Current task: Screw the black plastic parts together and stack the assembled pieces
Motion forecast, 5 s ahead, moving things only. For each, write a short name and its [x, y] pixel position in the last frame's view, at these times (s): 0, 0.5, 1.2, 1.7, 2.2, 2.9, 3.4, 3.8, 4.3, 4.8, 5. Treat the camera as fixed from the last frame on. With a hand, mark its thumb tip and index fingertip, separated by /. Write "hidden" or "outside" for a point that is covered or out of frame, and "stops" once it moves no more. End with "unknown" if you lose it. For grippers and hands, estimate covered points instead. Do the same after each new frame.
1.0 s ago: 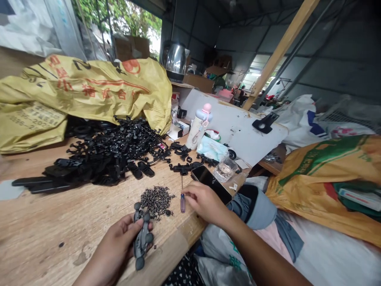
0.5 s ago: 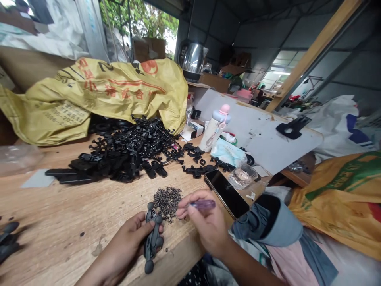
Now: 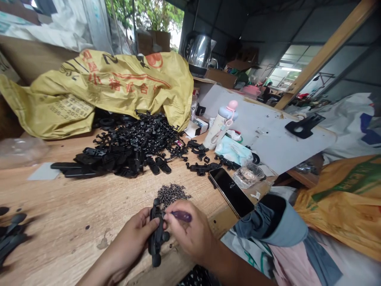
purple-handled screwdriver: [174, 214] [188, 249] [184, 253] [180, 257] [209, 263] [199, 211] [197, 208] [196, 206] [194, 197] [195, 197] [200, 199]
black plastic linkage with knobbed arms: hidden hidden hidden hidden hidden hidden hidden hidden hidden [161, 151] [167, 191]
right hand: [173, 215]/[169, 211] [184, 252]/[182, 248] [187, 278]/[183, 285] [178, 258]/[172, 262] [199, 254]/[194, 251] [195, 216]/[194, 207] [196, 212]/[193, 203] [196, 212]/[192, 204] [203, 207]/[197, 205] [207, 206]/[201, 204] [209, 217]/[202, 208]

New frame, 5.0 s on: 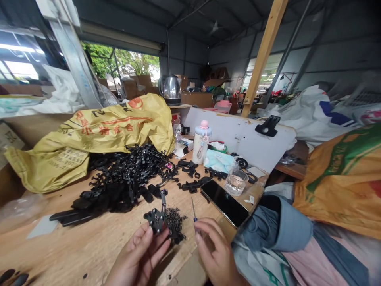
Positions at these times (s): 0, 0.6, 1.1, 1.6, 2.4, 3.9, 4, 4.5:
black plastic linkage with knobbed arms: [157, 218] [154, 239] [164, 234] [156, 236] [150, 222] [133, 219] [137, 223] [156, 232]
left hand: [155, 229]/[152, 225] [159, 244]/[158, 234] [162, 244]/[160, 232] [148, 232]/[155, 228] [138, 237]/[140, 227] [143, 239]/[140, 235] [146, 243]/[143, 239] [140, 234]/[143, 228]
right hand: [199, 236]/[191, 228] [177, 239]/[180, 229] [188, 231]/[182, 224] [176, 242]/[174, 236] [152, 221]/[150, 207] [148, 205]/[137, 207] [146, 215]/[131, 219] [162, 238]/[169, 235]

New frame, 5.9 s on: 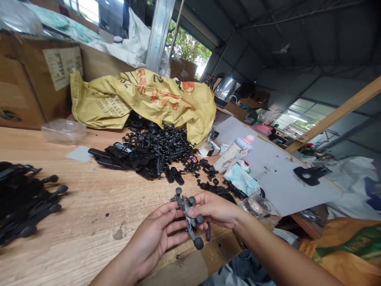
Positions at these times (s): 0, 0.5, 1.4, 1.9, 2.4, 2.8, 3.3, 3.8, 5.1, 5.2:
black plastic linkage with knobbed arms: [189, 217] [198, 210] [239, 209] [204, 234] [186, 224] [187, 224] [188, 226] [188, 230] [181, 233] [175, 235]
black oblong plastic cover: [177, 176] [177, 176] [192, 164] [175, 232] [170, 223] [172, 221] [172, 225] [174, 224] [172, 233] [166, 235]
left hand: [179, 211]/[181, 206] [176, 208]/[176, 205] [200, 170]/[201, 172] [182, 218]/[184, 208] [180, 215]/[183, 205] [182, 217]/[183, 206] [179, 218]/[176, 203] [183, 221]/[183, 204] [183, 220]/[187, 218] [183, 220]/[183, 220]
right hand: [188, 215]/[188, 217] [198, 209]/[197, 208] [239, 205]/[233, 206] [202, 222]/[193, 224] [185, 217]/[180, 220] [187, 218]/[182, 221] [187, 220]/[183, 222] [190, 223]/[185, 225] [173, 236]/[186, 229] [176, 233]/[187, 230]

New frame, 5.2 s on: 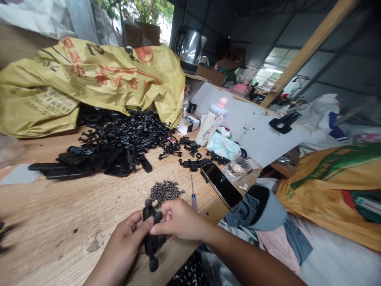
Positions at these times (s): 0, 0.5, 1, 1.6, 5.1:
purple-handled screwdriver: [193, 196] [202, 192] [163, 206] [173, 245] [193, 193]
left hand: [156, 215]/[161, 212] [153, 218]/[152, 213] [154, 217]/[157, 208] [156, 218]/[154, 213] [122, 198]/[106, 170]
right hand: [154, 229]/[166, 221] [200, 198]/[197, 195] [161, 210]/[157, 203] [175, 253]/[167, 249] [173, 158]/[168, 157]

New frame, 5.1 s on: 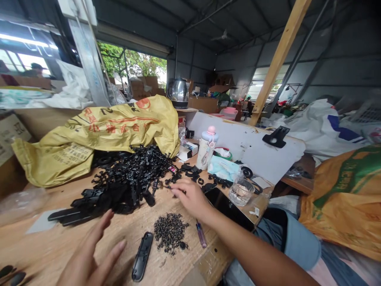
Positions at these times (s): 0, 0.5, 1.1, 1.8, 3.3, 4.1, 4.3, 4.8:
black plastic linkage with knobbed arms: [171, 184] [154, 228] [150, 250] [159, 239] [181, 254] [167, 241] [164, 239] [159, 233]
black oblong plastic cover: [142, 256] [142, 256] [142, 256] [142, 256] [142, 256] [143, 257] [146, 269] [140, 271]
left hand: [128, 239]/[116, 211] [157, 231]/[163, 223] [157, 240]/[158, 251] [158, 234]/[158, 248] outside/[175, 264] [157, 245]/[157, 248] [159, 252]/[161, 253] [155, 252]/[153, 255]
right hand: [174, 191]/[169, 191] [158, 248]/[160, 235] [160, 267]/[157, 259] [169, 240]/[162, 228] [178, 258]/[187, 260] [175, 237]/[175, 244] [166, 233]/[165, 239] [170, 220]/[173, 224]

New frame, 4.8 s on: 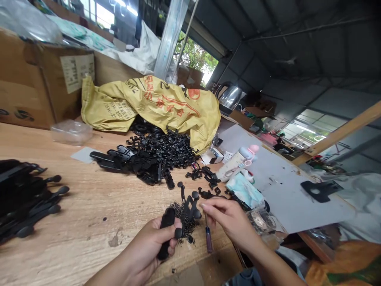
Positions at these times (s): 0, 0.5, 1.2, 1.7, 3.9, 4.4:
black plastic linkage with knobbed arms: [188, 211] [195, 214] [186, 236] [196, 236] [223, 243] [215, 249]
black oblong plastic cover: [166, 234] [165, 234] [173, 230] [170, 226] [153, 248] [170, 243]
left hand: [186, 225]/[178, 227] [179, 218]/[178, 224] [186, 224]/[185, 214] [174, 213]/[179, 211] [160, 226]/[155, 232] [169, 244]/[164, 245]
right hand: [202, 205]/[200, 210] [196, 211]/[197, 215] [187, 234]/[188, 240] [192, 226]/[200, 233] [220, 234]/[216, 240] [213, 240]/[209, 245]

